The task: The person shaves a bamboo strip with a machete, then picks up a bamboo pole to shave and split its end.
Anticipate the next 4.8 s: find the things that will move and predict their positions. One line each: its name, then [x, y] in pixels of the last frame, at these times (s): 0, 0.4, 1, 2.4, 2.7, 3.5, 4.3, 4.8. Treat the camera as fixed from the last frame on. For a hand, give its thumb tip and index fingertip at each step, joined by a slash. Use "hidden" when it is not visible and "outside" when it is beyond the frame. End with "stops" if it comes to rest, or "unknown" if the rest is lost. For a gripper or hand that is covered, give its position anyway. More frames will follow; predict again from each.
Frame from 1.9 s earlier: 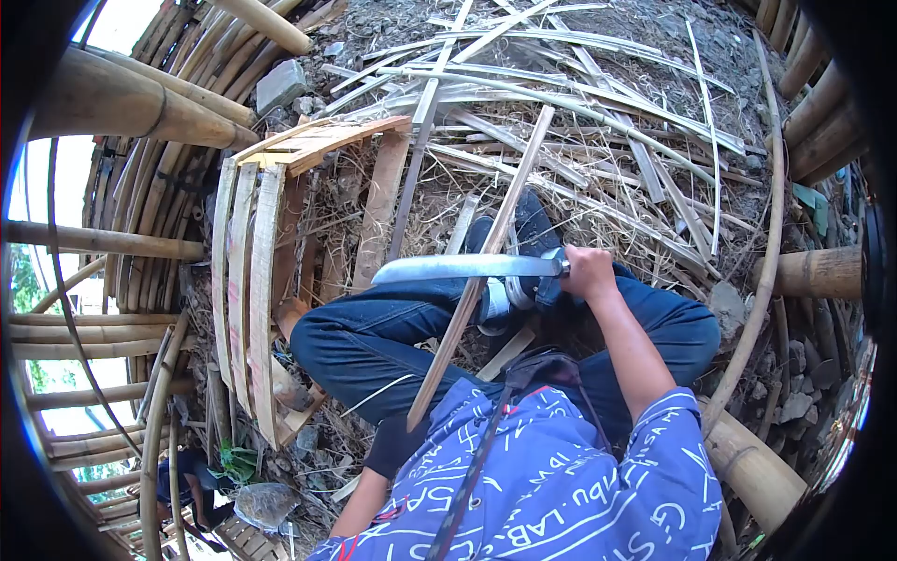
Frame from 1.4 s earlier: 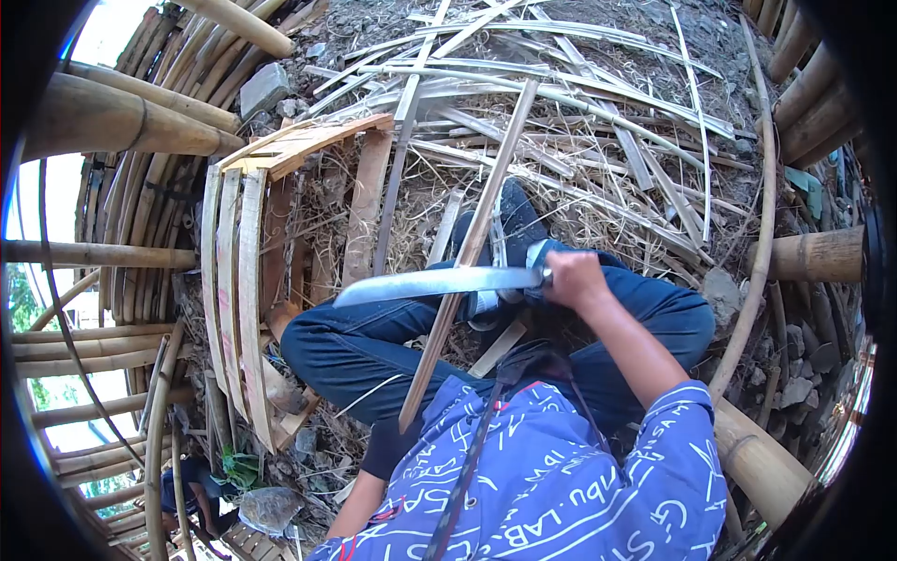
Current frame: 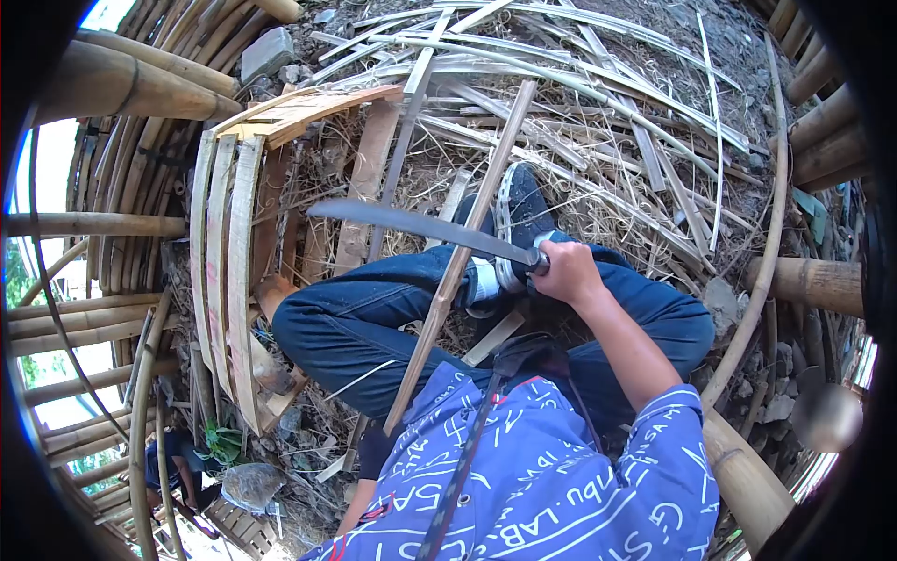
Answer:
machete: [435, 227] [442, 250] [527, 95] [619, 96] [623, 144] [544, 192] [519, 289] [397, 304]
long bamboo strip: [461, 252] [465, 269] [466, 268] [490, 254] [477, 252] [455, 254] [413, 259] [467, 281]
left hand: [404, 422]/[387, 431] [404, 420]/[388, 431] [405, 420]/[388, 428] [407, 422]/[390, 429] [406, 424]/[389, 431] [432, 342]/[417, 333] [399, 407]/[395, 389] [423, 416]/[423, 407]
right hand: [537, 260]/[546, 255] [542, 243]/[550, 231] [598, 157]/[607, 162] [655, 168]/[662, 175] [611, 238]/[618, 248] [554, 307]/[570, 319] [535, 329]/[542, 326] [512, 317]/[520, 308]

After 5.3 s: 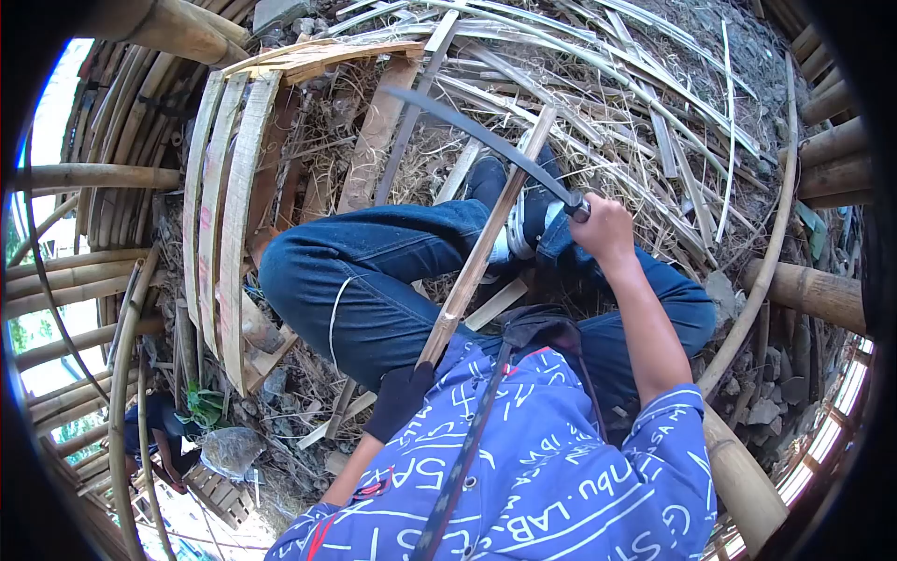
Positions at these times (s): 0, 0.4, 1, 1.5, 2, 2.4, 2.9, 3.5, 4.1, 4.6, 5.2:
machete: [493, 142] [467, 206] [572, 230] [434, 169] [449, 168] [428, 163] [463, 81] [455, 137] [563, 41] [520, 0] [527, 12]
long bamboo strip: [485, 241] [505, 246] [488, 182] [519, 171] [506, 190] [508, 161] [498, 163] [481, 165] [474, 153] [492, 181] [496, 188]
left hand: [428, 363]/[423, 382] [435, 369]/[428, 384] [429, 390]/[423, 389] [438, 362]/[439, 348] [440, 356]/[438, 356] [436, 357]/[433, 350] [436, 353]/[430, 351] [429, 333]/[434, 359] [427, 326]/[435, 360] [431, 332]/[435, 355] [431, 333]/[439, 346]
right hand: [579, 206]/[586, 208] [562, 264]/[570, 261] [557, 280]/[581, 276] [575, 221]/[594, 216] [592, 166]/[606, 149] [579, 203]/[588, 192] [603, 144]/[610, 135] [584, 210]/[595, 200] [599, 176]/[598, 164] [622, 103]/[633, 99] [611, 124]/[610, 112]

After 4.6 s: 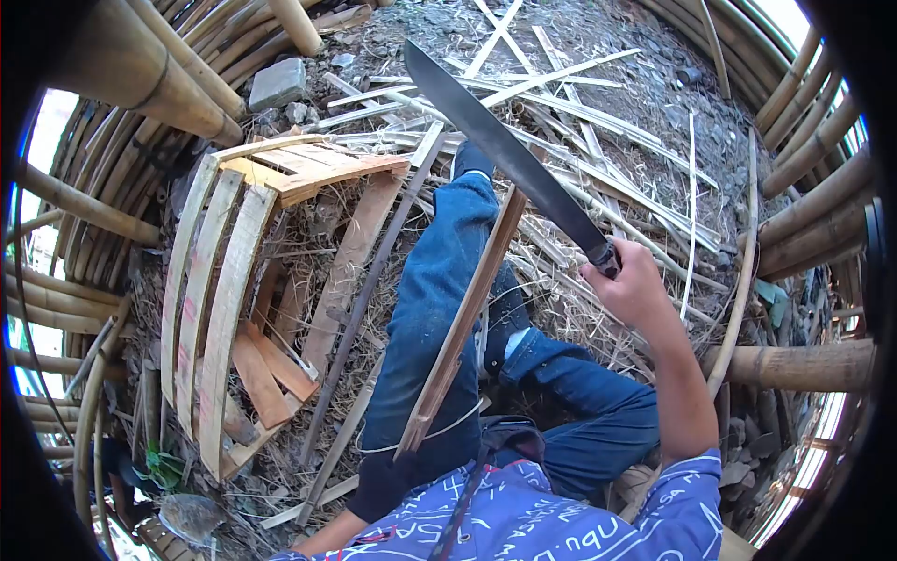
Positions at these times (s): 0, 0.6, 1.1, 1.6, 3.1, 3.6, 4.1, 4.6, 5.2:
machete: [512, 157] [515, 166] [532, 147] [534, 151] [452, 221] [473, 233] [518, 209] [518, 221] [508, 245]
long bamboo strip: [465, 317] [469, 324] [483, 321] [487, 326] [494, 325] [483, 323] [483, 290] [482, 299] [472, 312]
left hand: [407, 450]/[410, 468] [407, 452]/[414, 461] [410, 451]/[412, 459] [414, 460]/[407, 470] [415, 457]/[402, 475] [414, 453]/[406, 468] [418, 411]/[417, 436] [426, 406]/[420, 430] [429, 416]/[431, 409]
right hand: [590, 267]/[601, 260] [578, 285]/[579, 272] [601, 266]/[597, 258] [599, 256]/[595, 246] [552, 301]/[546, 295] [524, 332]/[530, 331] [555, 323]/[553, 309] [563, 314]/[563, 307] [539, 320]/[537, 302]

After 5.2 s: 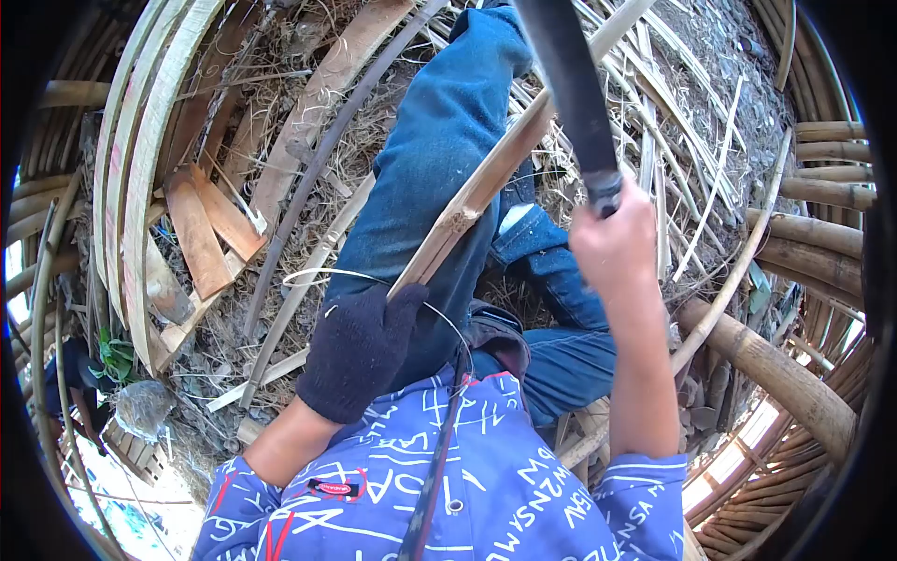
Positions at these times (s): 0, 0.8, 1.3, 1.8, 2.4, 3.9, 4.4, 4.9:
machete: [575, 87] [588, 94] [613, 81] [611, 88] [604, 90] [617, 75] [616, 80] [634, 74]
long bamboo strip: [502, 161] [501, 162] [512, 159] [512, 155] [508, 157] [505, 146] [511, 145] [507, 155]
left hand: [412, 305]/[415, 293] [414, 282]/[395, 327] [403, 273]/[389, 324] [406, 284]/[390, 330] [400, 282]/[388, 332] [400, 284]/[387, 332] [403, 282]/[391, 327] [404, 277]/[391, 328]
right hand: [592, 200]/[593, 175] [589, 192]/[588, 181] [633, 169]/[628, 164] [619, 174]/[618, 164] [608, 184]/[605, 169] [618, 162]/[616, 155] [622, 182]/[619, 172] [634, 168]/[630, 161]

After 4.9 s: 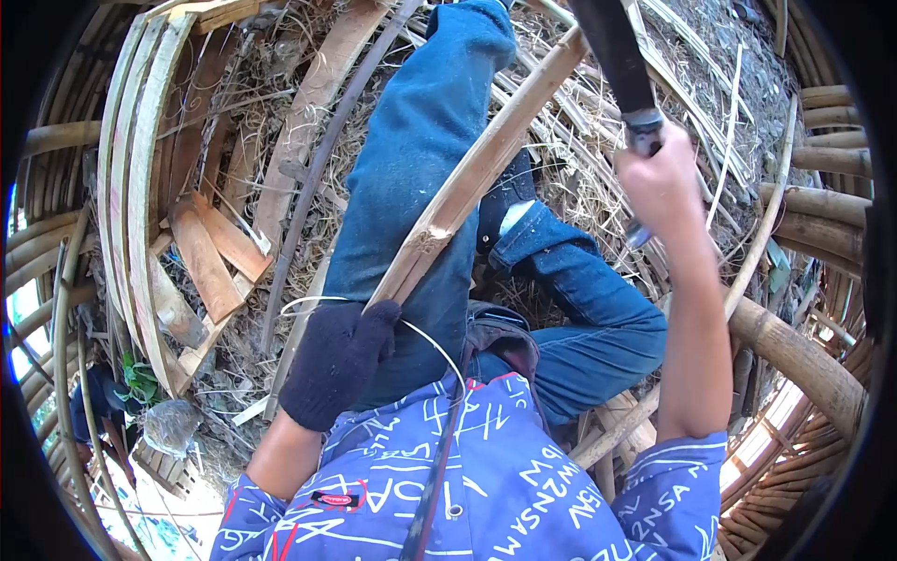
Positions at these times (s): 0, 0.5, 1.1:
machete: [617, 53] [598, 55] [477, 77]
right hand: [627, 159]/[623, 151] [614, 165]/[611, 159] [572, 194]/[560, 169]

